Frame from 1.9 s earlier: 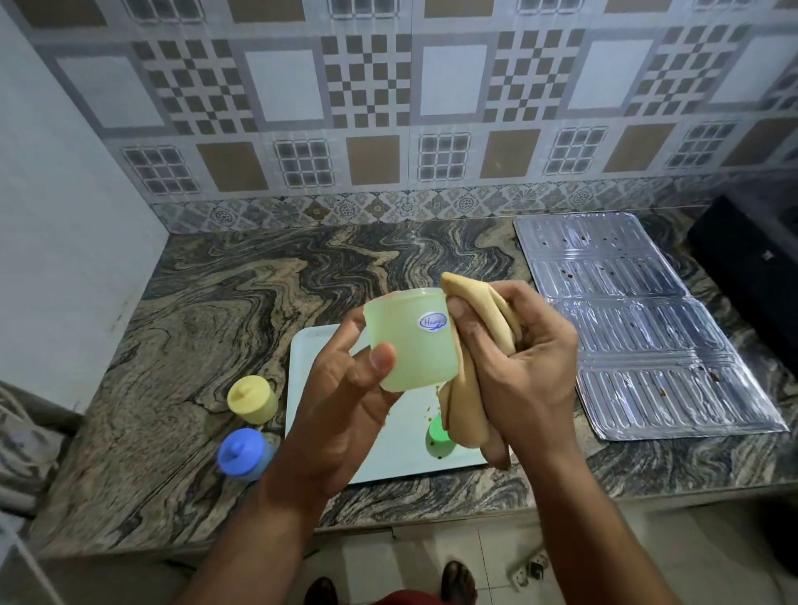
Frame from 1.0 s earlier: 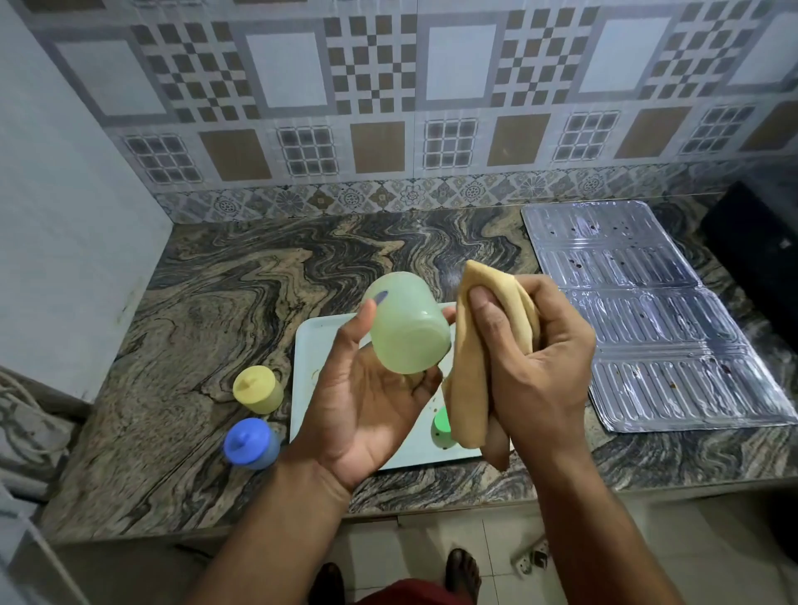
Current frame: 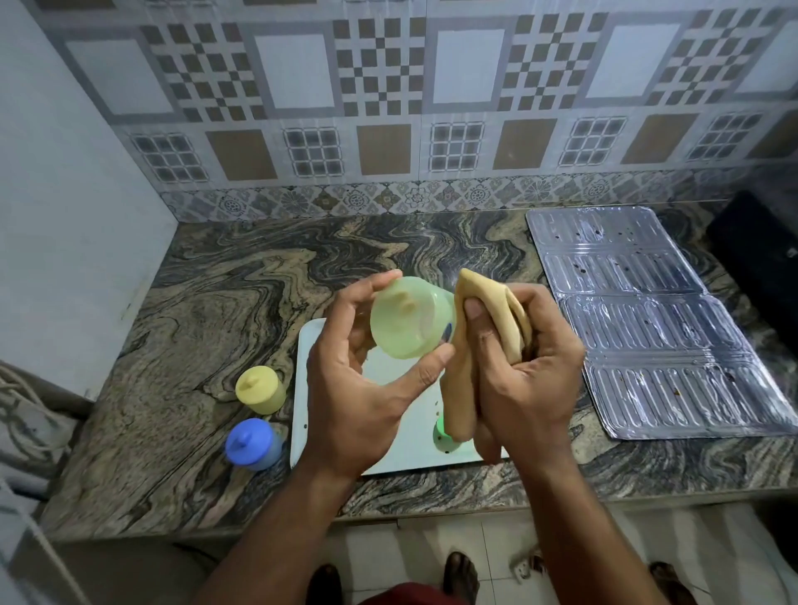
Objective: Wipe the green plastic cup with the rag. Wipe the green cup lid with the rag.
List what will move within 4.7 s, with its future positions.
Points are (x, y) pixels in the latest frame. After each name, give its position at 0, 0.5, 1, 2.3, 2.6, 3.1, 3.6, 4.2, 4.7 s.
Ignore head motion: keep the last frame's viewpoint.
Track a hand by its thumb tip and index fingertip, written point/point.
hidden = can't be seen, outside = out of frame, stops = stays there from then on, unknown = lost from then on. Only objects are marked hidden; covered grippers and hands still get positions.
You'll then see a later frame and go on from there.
green plastic cup: (411, 317) (373, 322) (267, 336) (272, 344) stops
green cup lid: (444, 429) (444, 429) (444, 429) (465, 417) (450, 381) (407, 371) (404, 400) (377, 378) (388, 348)
yellow rag: (479, 347) (449, 339) (424, 362) (579, 456) (556, 445) (445, 400) (438, 371) (462, 362) (435, 373)
left hand: (447, 348)/(394, 279) (398, 356)/(358, 287) (282, 351)/(253, 312) (465, 419)/(462, 419) (429, 377)/(433, 375) (395, 382)/(397, 383) (385, 386)/(386, 392) (356, 371)/(359, 365) (428, 380)/(395, 336)
right hand: (471, 303)/(483, 309) (437, 295)/(444, 306) (410, 319)/(415, 323) (571, 406)/(578, 409) (553, 401)/(561, 396) (447, 381)/(457, 371) (425, 332)/(436, 337) (449, 322)/(461, 329) (437, 332)/(443, 338)

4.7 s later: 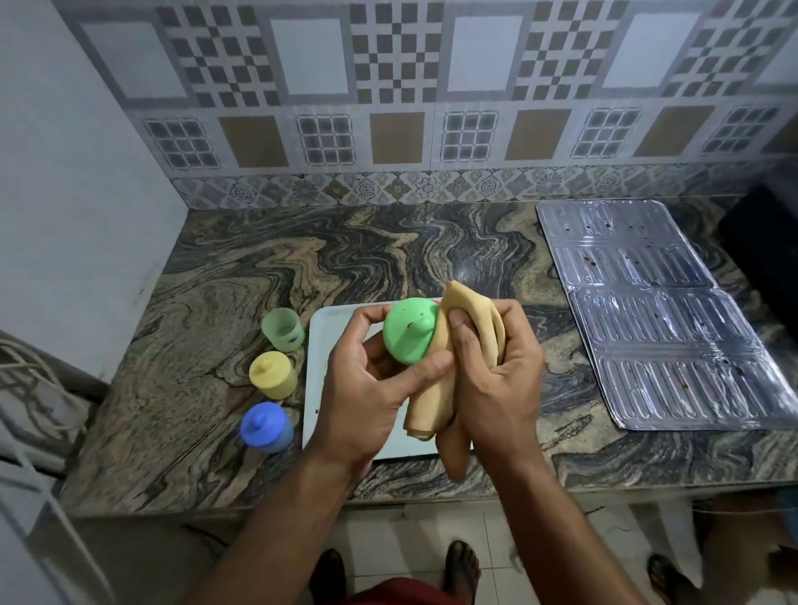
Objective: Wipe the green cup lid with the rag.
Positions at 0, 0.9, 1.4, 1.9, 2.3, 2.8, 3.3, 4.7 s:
green cup lid: (411, 329) (428, 328) (420, 314) (435, 347) (426, 364) (420, 353) (421, 354) (434, 383)
yellow rag: (454, 355) (469, 340) (460, 352) (467, 341) (495, 326) (497, 322) (459, 360) (463, 360)
left hand: (449, 361)/(415, 319) (423, 342)/(435, 308) (404, 336)/(422, 311) (424, 347)/(434, 327) (413, 364)/(422, 348) (402, 355)/(418, 333) (413, 348)/(430, 325) (423, 355)/(435, 365)
right hand: (458, 315)/(462, 322) (463, 299)/(477, 301) (458, 308)/(468, 303) (446, 302)/(457, 302) (483, 278)/(499, 293) (495, 273)/(508, 287) (444, 319)/(458, 321) (440, 326)/(456, 325)

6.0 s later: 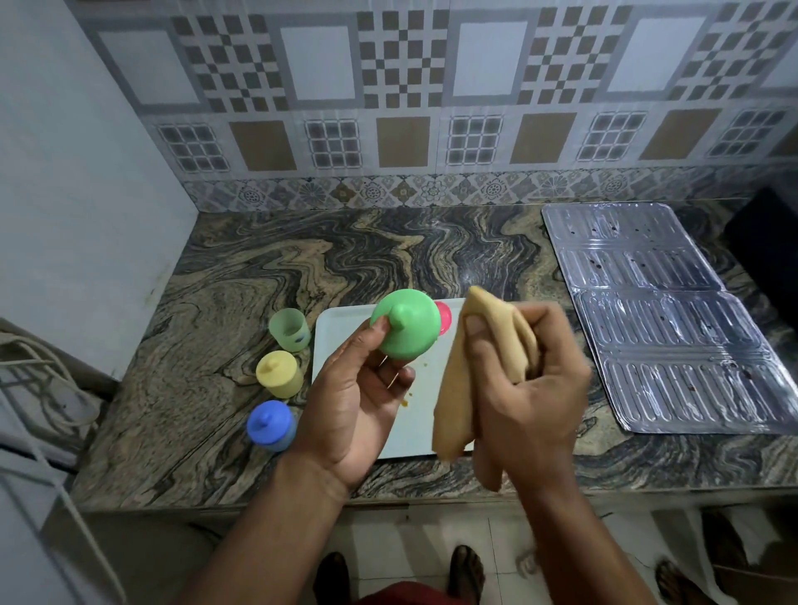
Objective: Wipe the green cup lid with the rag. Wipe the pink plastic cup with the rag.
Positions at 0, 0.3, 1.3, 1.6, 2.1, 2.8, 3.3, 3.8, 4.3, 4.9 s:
green cup lid: (407, 323) (422, 338) (301, 302) (287, 315) (287, 321) stops
pink plastic cup: hidden hidden hidden (487, 323) (487, 323) (487, 323) (514, 333) (512, 356) (528, 352) (571, 318)
yellow rag: (480, 368) (483, 364) (452, 376) (429, 378) (427, 380) (536, 395) (634, 449) (630, 441) (628, 449) (585, 387)
left hand: (392, 330)/(404, 327) (422, 339)/(436, 327) (296, 305)/(288, 299) (286, 314)/(276, 310) (287, 320)/(277, 316) (391, 316)/(398, 305) (507, 358)/(509, 309) (474, 372)/(517, 327) (494, 377)/(513, 337) (540, 377)/(529, 294)
right hand: (474, 326)/(493, 331) (458, 316)/(476, 313) (433, 344)/(449, 343) (411, 351)/(424, 346) (407, 354)/(422, 351) (529, 356)/(542, 360) (631, 408)/(640, 414) (620, 398)/(638, 406) (625, 409)/(636, 412) (576, 347)/(593, 345)

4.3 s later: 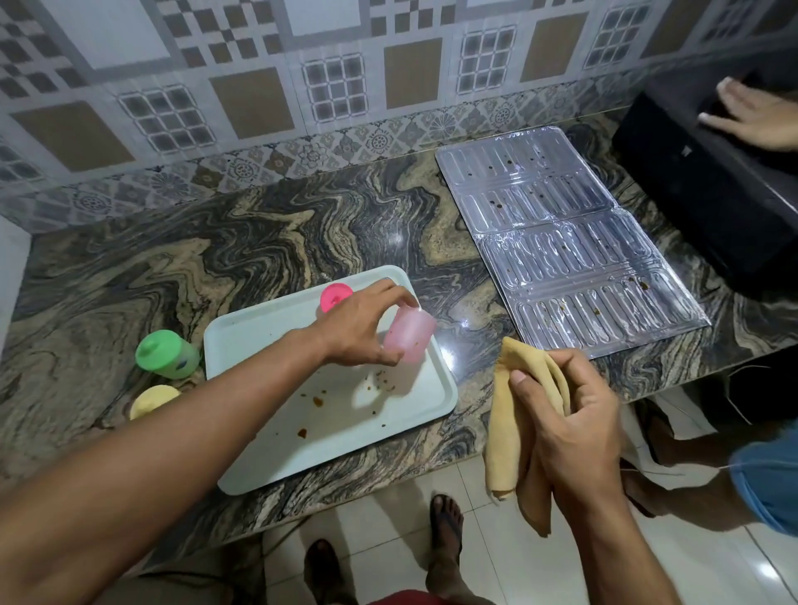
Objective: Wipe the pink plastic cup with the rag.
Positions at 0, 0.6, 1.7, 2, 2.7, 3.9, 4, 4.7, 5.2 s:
pink plastic cup: (409, 333) (325, 351) hidden (69, 406) outside outside outside (17, 436) outside
yellow rag: (520, 414) (436, 385) (370, 388) (338, 351) (336, 372) (323, 356) (303, 363) (304, 296) (312, 341)
left hand: (398, 357)/(413, 308) (398, 376)/(367, 282) (315, 358)/(200, 259) (327, 366)/(246, 276) (284, 346)/(167, 259) (259, 336)/(149, 253) (270, 341)/(170, 259) (312, 368)/(217, 307) (288, 381)/(181, 301)
right hand: (513, 372)/(524, 372) (419, 339)/(438, 332) (352, 336)/(367, 318) (302, 299)/(344, 295) (324, 319)/(346, 318) (305, 304)/(326, 301) (270, 303)/(300, 300) (281, 229)/(320, 255) (262, 281)/(315, 294)

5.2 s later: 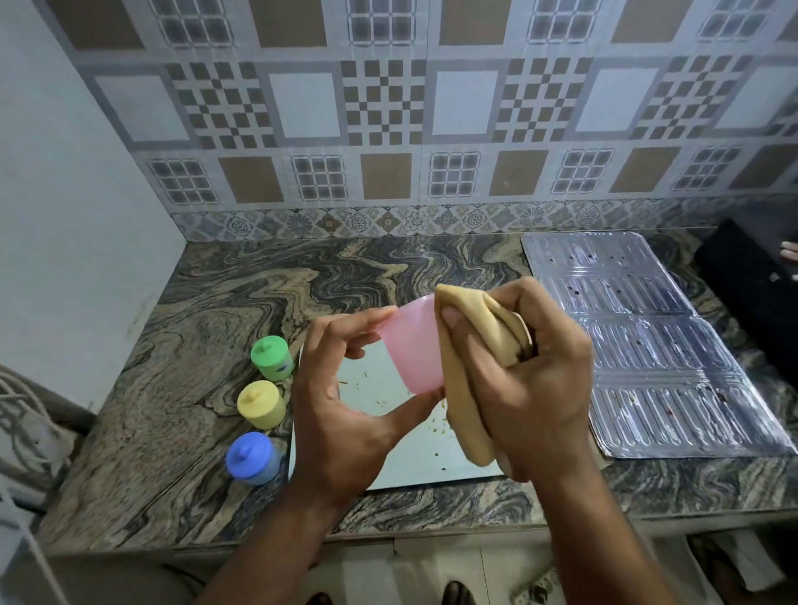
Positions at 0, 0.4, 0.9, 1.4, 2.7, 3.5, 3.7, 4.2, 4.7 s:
pink plastic cup: (414, 343) (403, 346) (410, 337) (414, 355) (420, 359) (427, 360) (418, 351) (413, 319) (414, 330)
yellow rag: (471, 357) (472, 386) (484, 393) (473, 361) (477, 352) (479, 352) (473, 354) (491, 391) (478, 366)
left hand: (442, 383)/(388, 309) (426, 390)/(368, 328) (428, 375)/(373, 306) (438, 390)/(380, 323) (447, 404)/(402, 330) (448, 398)/(402, 323) (442, 389)/(389, 320) (432, 353)/(377, 288) (446, 371)/(393, 300)
right hand: (450, 306)/(476, 324) (451, 331)/(474, 348) (468, 347)/(491, 360) (452, 306)/(474, 324) (457, 297)/(483, 325) (469, 315)/(484, 315) (465, 324)/(479, 318) (486, 359)/(506, 351) (468, 324)/(486, 324)

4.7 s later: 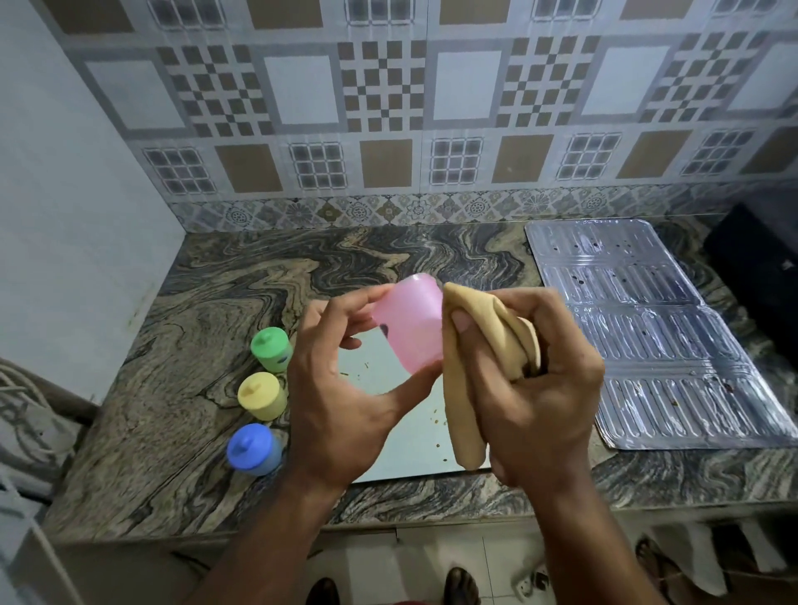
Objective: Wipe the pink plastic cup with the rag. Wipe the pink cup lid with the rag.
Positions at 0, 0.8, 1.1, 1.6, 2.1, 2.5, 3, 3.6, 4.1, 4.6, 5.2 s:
pink plastic cup: (411, 322) (412, 321) (430, 334) (410, 340) (382, 314) (385, 321) (416, 360) (280, 373) (279, 295) (295, 306) (288, 318)
yellow rag: (478, 359) (486, 363) (495, 345) (470, 375) (478, 409) (460, 387) (476, 384) (454, 417) (421, 426) (455, 423) (518, 455)
left hand: (445, 364)/(390, 291) (433, 364)/(374, 299) (443, 373)/(392, 297) (437, 363)/(391, 325) (366, 313)/(403, 297) (378, 326)/(393, 306) (434, 400)/(415, 307) (305, 392)/(266, 356) (296, 310)/(269, 283) (315, 319)/(290, 286) (403, 353)/(412, 338)
right hand: (467, 315)/(486, 315) (477, 321)/(497, 323) (485, 293)/(502, 300) (456, 324)/(479, 336) (461, 343)/(469, 349) (451, 352)/(467, 339) (460, 327)/(465, 327) (440, 368)/(447, 371) (408, 382)/(413, 385) (445, 380)/(448, 378) (508, 408)/(515, 408)

